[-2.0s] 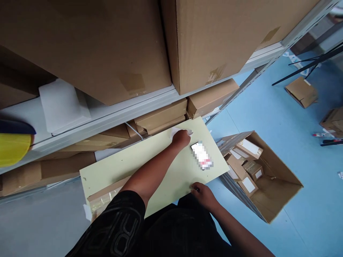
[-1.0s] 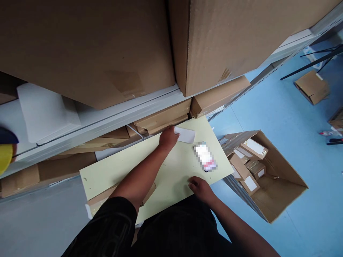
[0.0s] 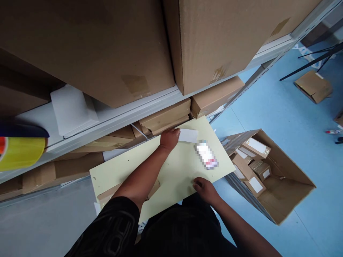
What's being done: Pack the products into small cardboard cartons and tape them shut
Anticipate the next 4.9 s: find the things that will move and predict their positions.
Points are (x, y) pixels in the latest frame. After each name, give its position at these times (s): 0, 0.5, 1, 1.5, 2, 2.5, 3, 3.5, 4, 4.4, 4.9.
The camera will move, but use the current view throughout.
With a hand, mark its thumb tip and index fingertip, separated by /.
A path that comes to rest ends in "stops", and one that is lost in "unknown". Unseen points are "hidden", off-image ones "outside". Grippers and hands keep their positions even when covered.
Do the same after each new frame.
white shipping label: (187, 136) (195, 133) (205, 135) (215, 152) (139, 204) outside outside outside outside outside outside
left hand: (179, 132)/(179, 133) (197, 139)/(199, 136) (193, 137)/(197, 131) (196, 140)/(197, 141) (117, 216)/(122, 217) outside outside outside outside outside outside
right hand: (195, 185)/(193, 183) (201, 143)/(201, 143) (214, 132)/(216, 137) (226, 150)/(225, 154) (156, 198)/(165, 175) outside outside outside outside outside outside

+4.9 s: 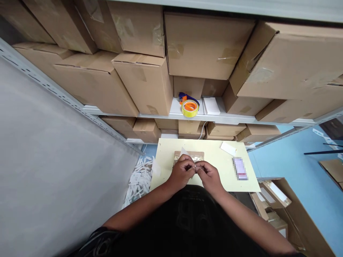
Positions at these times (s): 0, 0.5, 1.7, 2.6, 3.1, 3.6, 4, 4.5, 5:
white shipping label: (186, 154) (186, 167) (191, 158) (188, 159) (186, 155) (213, 148) (264, 174) (291, 203) (291, 203)
small taped cardboard carton: (190, 158) (190, 158) (190, 158) (188, 161) (190, 157) (217, 151) (269, 178) (294, 206) (294, 206)
left hand: (196, 168)/(196, 171) (160, 174)/(160, 175) (179, 159)/(177, 163) (178, 159)/(173, 154) unknown
right hand: (196, 168)/(195, 168) (194, 157)/(193, 161) (199, 163)/(199, 161) (200, 161)/(202, 158) (209, 158)/(208, 156) (243, 159)/(240, 158) (312, 204)/(302, 201) outside (336, 218)/(325, 215)

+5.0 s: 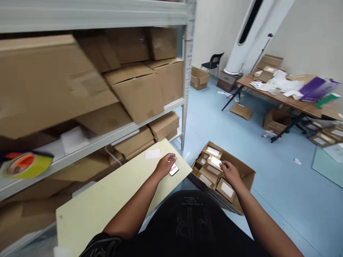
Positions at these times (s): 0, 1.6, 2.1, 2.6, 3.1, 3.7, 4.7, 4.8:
left hand: (176, 158)/(176, 157) outside unknown
right hand: (221, 164)/(220, 164) outside outside outside outside unknown

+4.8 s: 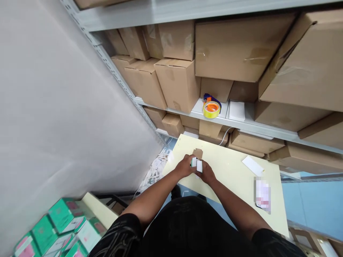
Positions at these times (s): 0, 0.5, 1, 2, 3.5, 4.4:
green and pink product box: (197, 164) (190, 158) (193, 155) (174, 145) stops
white bottle with metal lid: hidden hidden hidden (192, 153) (195, 159) (192, 155)
left hand: (196, 168)/(196, 157) (192, 162)/(195, 153) (200, 169)/(202, 161) (177, 143)/(181, 141) (183, 161)/(194, 161) (182, 158)/(196, 171)
right hand: (196, 172)/(199, 160) (199, 166)/(207, 159) (204, 168)/(203, 161) (200, 172)/(208, 158) (195, 152)/(204, 145) (198, 148)/(198, 145)

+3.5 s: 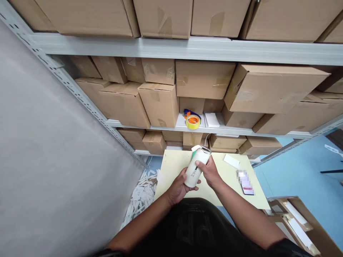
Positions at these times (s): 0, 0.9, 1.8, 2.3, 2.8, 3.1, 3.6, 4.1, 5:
green and pink product box: (194, 153) (194, 153) (194, 153) (197, 153) (203, 152) (206, 149) (199, 152) (197, 155) (197, 157)
white bottle with metal lid: (197, 168) (192, 165) (195, 167) (219, 174) (230, 182) (225, 173) (210, 168) (220, 169) (199, 169)
left hand: (186, 173)/(194, 170) (183, 171)/(199, 179) (185, 168)/(197, 172) (197, 164)/(194, 161) (201, 157)/(197, 148) (201, 158)/(198, 146) (194, 169)/(194, 167) (201, 175)/(196, 165) (200, 177)/(198, 164)
right hand: (197, 161)/(200, 153) (198, 157)/(195, 154) (210, 154)/(199, 151) (219, 166)/(224, 162) (230, 176)/(234, 172) (226, 167)/(230, 163) (210, 165)/(215, 161) (223, 164)/(229, 160) (198, 176)/(198, 162)

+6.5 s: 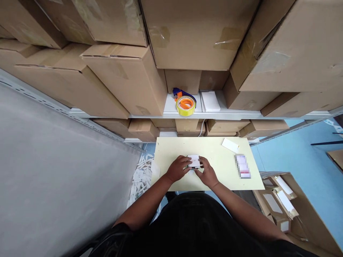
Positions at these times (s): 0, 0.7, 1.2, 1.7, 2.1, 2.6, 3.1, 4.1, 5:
green and pink product box: (193, 162) (194, 163) (193, 163) (191, 163) (193, 163) (170, 143) stops
tape dispenser with yellow tape: (185, 104) (185, 104) (185, 104) (185, 104) (185, 104) (185, 104) (185, 104) (210, 156) (218, 159)
left hand: (191, 168)/(194, 164) (190, 167)/(191, 162) (189, 164)/(189, 162) (187, 169)/(188, 163) (190, 170)/(187, 163) (168, 150)/(168, 144) (159, 161)/(158, 158) (165, 176)/(167, 173) (190, 201)/(191, 199)
right hand: (196, 169)/(197, 160) (197, 165)/(199, 159) (195, 169)/(196, 163) (194, 172)/(194, 162) (194, 170)/(193, 163) (172, 154)/(174, 145) (186, 126)/(187, 123) (215, 158)/(216, 159) (224, 171)/(223, 170)

